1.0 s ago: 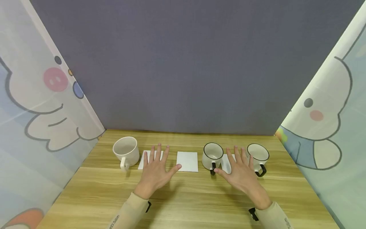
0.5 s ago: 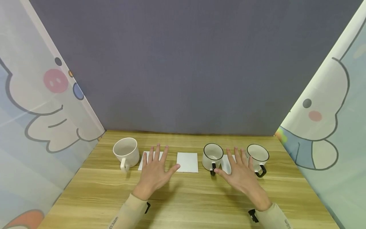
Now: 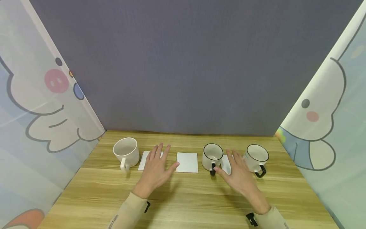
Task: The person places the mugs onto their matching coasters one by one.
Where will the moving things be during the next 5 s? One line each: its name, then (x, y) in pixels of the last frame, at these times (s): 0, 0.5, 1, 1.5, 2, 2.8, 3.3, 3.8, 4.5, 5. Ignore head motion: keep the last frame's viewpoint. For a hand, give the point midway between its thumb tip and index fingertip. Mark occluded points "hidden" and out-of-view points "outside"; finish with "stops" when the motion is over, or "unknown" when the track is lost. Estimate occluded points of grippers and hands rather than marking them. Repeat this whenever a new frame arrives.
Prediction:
left hand: (172, 156) (171, 156) (170, 156) (170, 155) (172, 155) (176, 156) (178, 158) (178, 160) (177, 166) (178, 167)
right hand: (223, 161) (222, 162) (218, 170) (215, 171) (213, 172) (210, 170) stops

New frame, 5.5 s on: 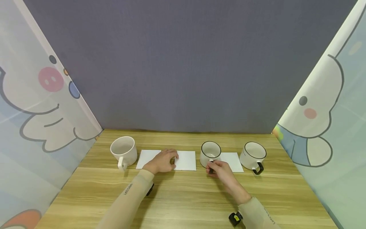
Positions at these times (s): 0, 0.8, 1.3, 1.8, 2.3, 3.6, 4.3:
small white mug with black rim and handle: (210, 155) (210, 155) (210, 154) (211, 154) (209, 153) (206, 149) (204, 148)
right hand: (208, 168) (208, 168) (208, 167) (208, 165) (207, 166) (204, 163) (201, 161)

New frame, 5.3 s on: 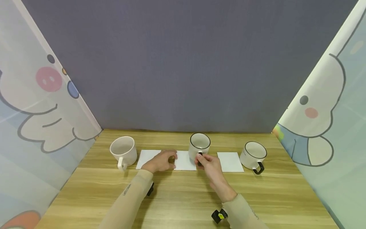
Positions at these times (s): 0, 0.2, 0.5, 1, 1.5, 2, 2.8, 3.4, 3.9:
small white mug with black rim and handle: (200, 147) (198, 147) (197, 148) (196, 148) (193, 148) (190, 148) (188, 149) stops
right hand: (196, 159) (195, 159) (194, 159) (192, 159) (189, 158) (186, 158) (184, 160) (181, 162) (181, 164)

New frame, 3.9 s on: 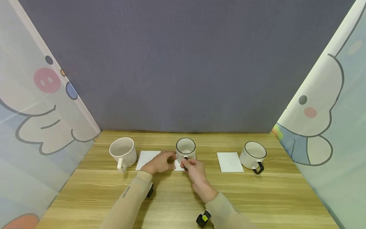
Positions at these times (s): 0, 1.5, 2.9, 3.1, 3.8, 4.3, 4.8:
right hand: (181, 165) (180, 166) (190, 168) (192, 168) (207, 156) (219, 152) (230, 150)

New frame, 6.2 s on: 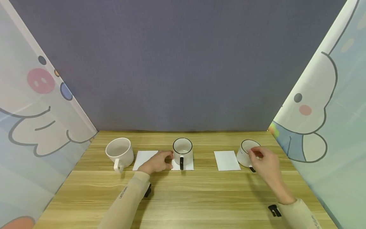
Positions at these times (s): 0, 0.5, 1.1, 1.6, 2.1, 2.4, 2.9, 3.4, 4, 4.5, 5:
left hand: (171, 167) (171, 167) (171, 167) (171, 167) (171, 167) (172, 167) (171, 167) (171, 167) (172, 167) (168, 158) (164, 148)
right hand: (252, 153) (261, 157) (257, 165) (254, 164) (256, 165) stops

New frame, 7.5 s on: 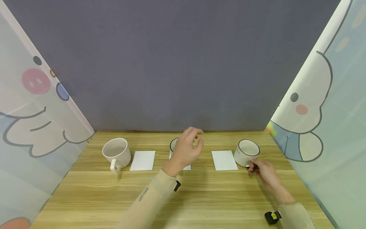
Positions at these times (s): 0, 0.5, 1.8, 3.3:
left hand: (203, 138) (213, 142) (220, 154) (217, 167)

